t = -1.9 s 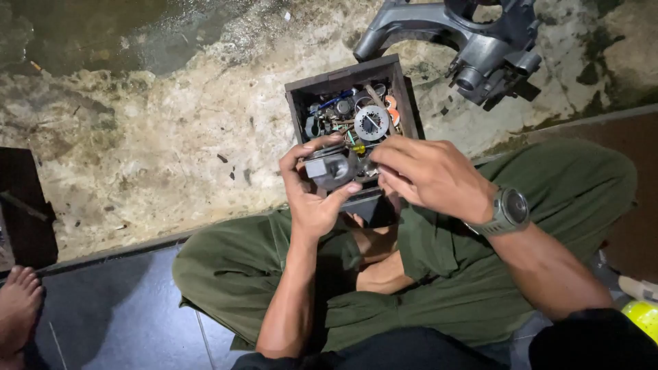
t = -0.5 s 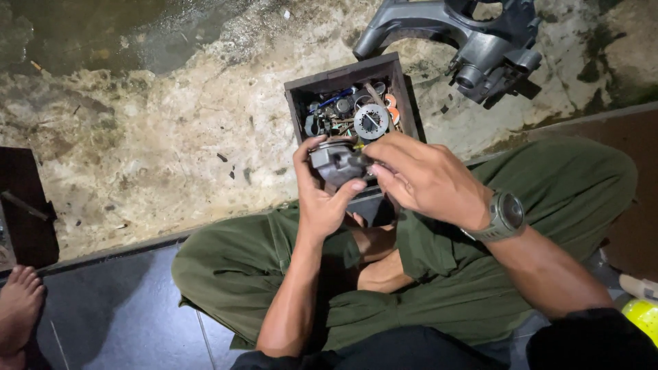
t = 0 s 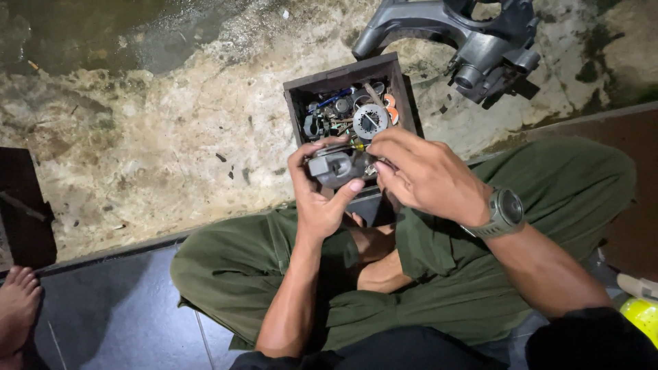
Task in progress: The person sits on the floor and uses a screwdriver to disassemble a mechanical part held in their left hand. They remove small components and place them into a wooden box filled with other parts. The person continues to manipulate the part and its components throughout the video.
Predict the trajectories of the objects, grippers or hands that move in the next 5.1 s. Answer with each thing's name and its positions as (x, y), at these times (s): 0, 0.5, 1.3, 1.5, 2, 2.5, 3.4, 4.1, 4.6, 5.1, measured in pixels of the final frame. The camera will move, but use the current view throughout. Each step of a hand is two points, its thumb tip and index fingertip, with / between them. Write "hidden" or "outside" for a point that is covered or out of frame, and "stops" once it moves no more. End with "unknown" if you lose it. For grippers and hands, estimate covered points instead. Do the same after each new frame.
blue-handled brush tool: (372, 159) (370, 162) (368, 164) (364, 169) (373, 161) (363, 170) (371, 160) (365, 166) (367, 160) (363, 167)
left hand: (361, 182)/(319, 146) (365, 182)/(324, 150) (365, 184)/(322, 154) (364, 184)/(319, 155) (362, 188)/(315, 160) (369, 185)/(325, 158) (364, 187)/(316, 159) (367, 186)/(322, 157) (365, 185)/(321, 152) (364, 184)/(314, 139)
right hand: (379, 165)/(369, 156) (377, 165)/(363, 156) (377, 171)/(373, 173) (374, 176)/(370, 177) (382, 166)/(378, 167) (375, 177)/(368, 178) (384, 163)/(375, 166) (378, 171)/(369, 169) (382, 161)/(373, 163) (375, 170)/(369, 168)

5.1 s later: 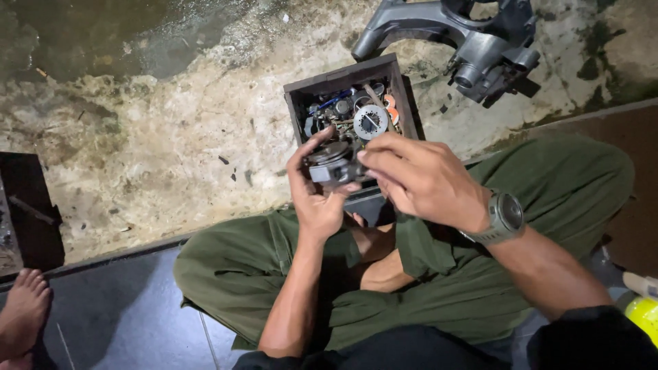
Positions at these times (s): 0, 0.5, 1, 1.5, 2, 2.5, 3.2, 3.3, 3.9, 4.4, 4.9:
grey metal throttle body: (332, 165) (327, 167) (327, 165) (340, 165) (353, 181) (351, 179) (347, 171) (347, 171) (348, 173) (330, 170) (331, 171)
blue-handled brush tool: (360, 166) (369, 157) (361, 170) (378, 134) (368, 153) (365, 154) (364, 156) (364, 156) (364, 161) (391, 143) (388, 150)
left hand: (361, 184)/(311, 140) (351, 189)/(303, 140) (346, 187)/(298, 134) (320, 178)/(330, 131) (311, 173)/(346, 152) (307, 165)/(341, 149) (299, 168)/(335, 147) (301, 167)/(335, 146) (302, 164)/(337, 145) (285, 164)/(315, 141) (301, 164)/(313, 136)
right hand: (371, 170)/(365, 168) (383, 158)/(375, 158) (368, 176)/(362, 177) (389, 144)/(380, 126) (347, 185)/(357, 148) (345, 187)/(357, 147) (334, 193)/(358, 147) (335, 192)/(357, 147) (337, 193)/(351, 148) (394, 151)/(391, 128) (388, 158)/(385, 140)

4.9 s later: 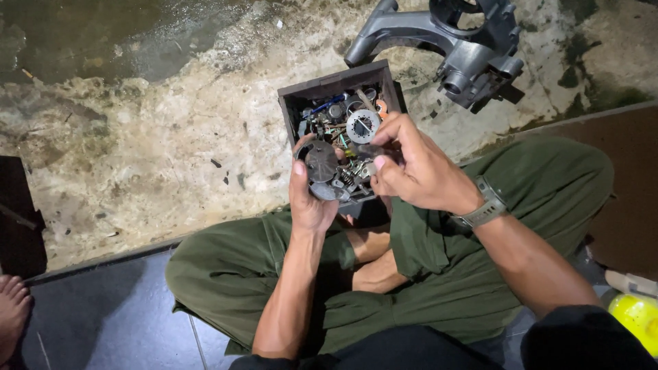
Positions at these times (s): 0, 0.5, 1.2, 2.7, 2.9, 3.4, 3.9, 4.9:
blue-handled brush tool: (382, 151) (385, 148) (397, 154) (387, 155) (388, 155) (398, 141) (393, 147) (402, 138)
left hand: (297, 165)/(309, 138) (301, 168)/(313, 138) (303, 170)/(318, 134) (311, 178)/(321, 132) (315, 179)/(323, 132) (314, 181)/(322, 132) (317, 181)/(325, 134) (312, 172)/(329, 136)
right hand: (383, 159)/(380, 141) (386, 154)/(384, 137) (371, 170)/(363, 168) (369, 174)/(361, 184) (370, 176)/(359, 186) (385, 161)/(375, 164) (375, 172)/(366, 182) (385, 161)/(379, 165)

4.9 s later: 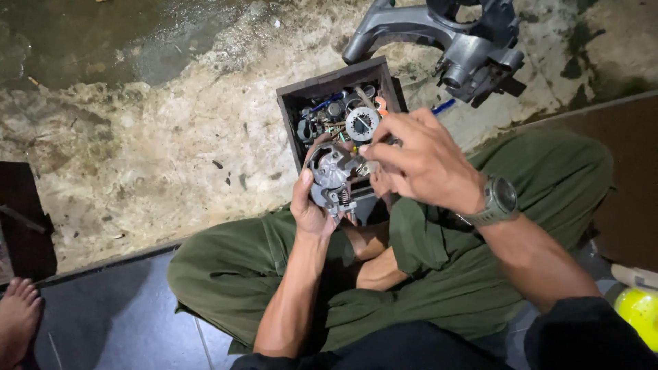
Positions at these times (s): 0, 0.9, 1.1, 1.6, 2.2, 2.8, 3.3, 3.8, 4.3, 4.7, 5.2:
blue-handled brush tool: (396, 135) (392, 144) (383, 154) (388, 151) (388, 151) (393, 147) (387, 155) (396, 141) (398, 139) (392, 147) (398, 139)
left hand: (307, 171)/(324, 134) (309, 162)/(322, 139) (310, 162)/(324, 137) (312, 159)/(328, 137) (313, 161)/(325, 135) (297, 156)/(345, 142) (303, 153)/(345, 144) (306, 154)/(343, 144) (306, 152)/(342, 144) (308, 154)/(342, 149) (308, 155)/(341, 151)
right hand: (380, 158)/(374, 162) (376, 167)/(372, 174) (366, 176)/(361, 187) (373, 171)/(370, 185) (378, 167)/(372, 183) (377, 162)/(368, 173) (372, 172)/(359, 181) (381, 160)/(374, 171) (379, 158)/(372, 162) (373, 168)/(368, 175) (379, 156)/(371, 163)

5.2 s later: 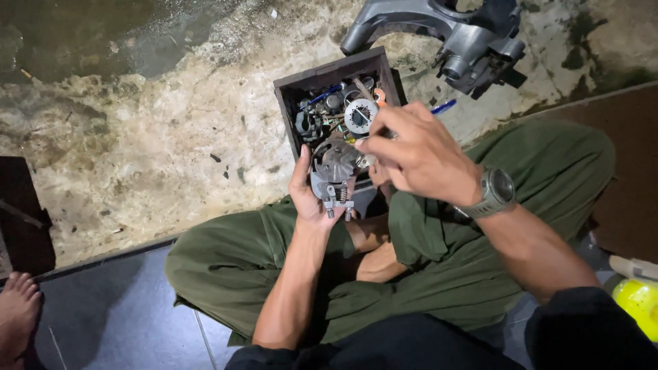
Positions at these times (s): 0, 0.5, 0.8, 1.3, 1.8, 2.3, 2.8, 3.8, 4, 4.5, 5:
blue-handled brush tool: (398, 131) (396, 132) (394, 135) (389, 143) (399, 132) (390, 138) (392, 140) (387, 145) (393, 141) (397, 134) (383, 151)
right hand: (379, 148)/(371, 155) (376, 152)/(368, 162) (372, 155)/(369, 165) (370, 163)/(371, 174) (378, 150)/(372, 158) (372, 160)/(367, 170) (372, 164)/(368, 172) (368, 167)/(364, 177) (372, 163)/(370, 171) (374, 153)/(369, 160) (367, 173)/(358, 182)

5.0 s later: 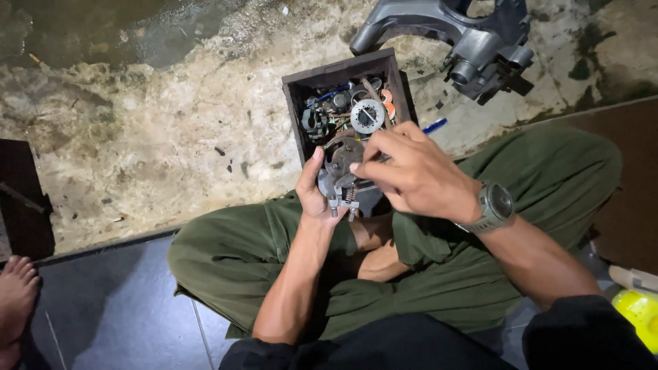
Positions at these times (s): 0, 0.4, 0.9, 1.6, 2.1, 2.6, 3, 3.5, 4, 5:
blue-handled brush tool: (392, 150) (403, 136) (395, 147) (406, 139) (390, 160) (388, 143) (395, 163) (405, 146) (392, 154) (389, 158)
left hand: (319, 145)/(348, 136) (319, 146)/(346, 128) (321, 144)/(343, 134) (316, 149)/(346, 131) (311, 147)/(345, 130) (300, 146)/(341, 132) (300, 144)/(344, 130) (300, 146)/(344, 132) (305, 148)/(348, 133) (307, 146)/(349, 132)
right hand: (375, 171)/(365, 179) (382, 154)/(377, 161) (376, 170)/(367, 176) (383, 157)/(382, 161) (370, 179)/(373, 186) (380, 158)/(380, 157) (370, 177)/(373, 180) (385, 159)/(387, 163) (372, 174)/(369, 182) (373, 175)/(373, 183)

